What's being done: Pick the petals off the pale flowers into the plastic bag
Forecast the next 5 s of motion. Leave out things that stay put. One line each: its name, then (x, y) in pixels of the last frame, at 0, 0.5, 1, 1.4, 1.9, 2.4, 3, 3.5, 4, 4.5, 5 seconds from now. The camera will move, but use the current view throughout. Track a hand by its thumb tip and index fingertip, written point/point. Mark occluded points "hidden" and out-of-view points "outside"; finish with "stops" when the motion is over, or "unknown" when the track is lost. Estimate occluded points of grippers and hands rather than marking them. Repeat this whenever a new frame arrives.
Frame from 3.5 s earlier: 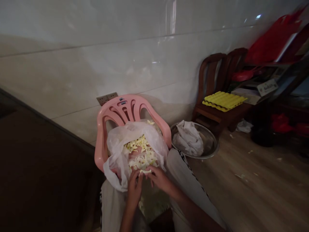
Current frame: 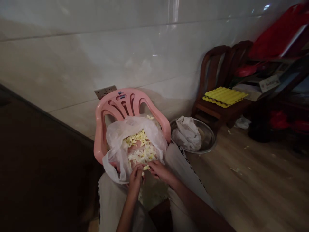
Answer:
pale yellow-white flower: (145, 168) (142, 170) (144, 172) (146, 175) (149, 174) (146, 168) (147, 172) (142, 169) (140, 169) stops
right hand: (146, 162)/(149, 168) (143, 165)/(142, 166) (145, 164)/(146, 168) (145, 165)/(150, 172) (143, 169)/(149, 174) (149, 156)/(151, 166) (145, 163)/(148, 168) (142, 166)/(145, 172) (142, 168)/(146, 175) (143, 164)/(146, 172) (140, 170)/(140, 171)

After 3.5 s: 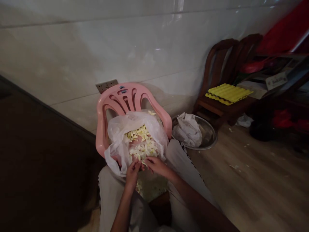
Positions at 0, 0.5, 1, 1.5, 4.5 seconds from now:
left hand: (142, 161)/(142, 164) (139, 161)/(138, 166) (142, 162)/(141, 164) (139, 163)/(137, 167) (140, 159)/(142, 166)

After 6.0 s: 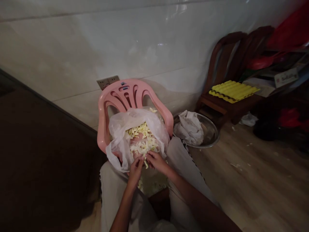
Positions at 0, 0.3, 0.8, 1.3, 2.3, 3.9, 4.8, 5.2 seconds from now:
left hand: (144, 157)/(145, 161) (144, 157)/(145, 162) (144, 157)/(145, 163) (144, 158)/(145, 157) (143, 161)/(145, 156) (131, 156)/(133, 155) (143, 158)/(145, 155) (144, 158)/(145, 155)

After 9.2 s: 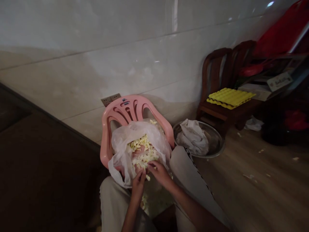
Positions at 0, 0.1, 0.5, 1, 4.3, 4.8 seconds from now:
left hand: (146, 170)/(147, 169) (148, 171)/(148, 168) (148, 171)/(149, 168) (147, 171)/(148, 169) (135, 170)/(137, 171) (139, 170)/(141, 172)

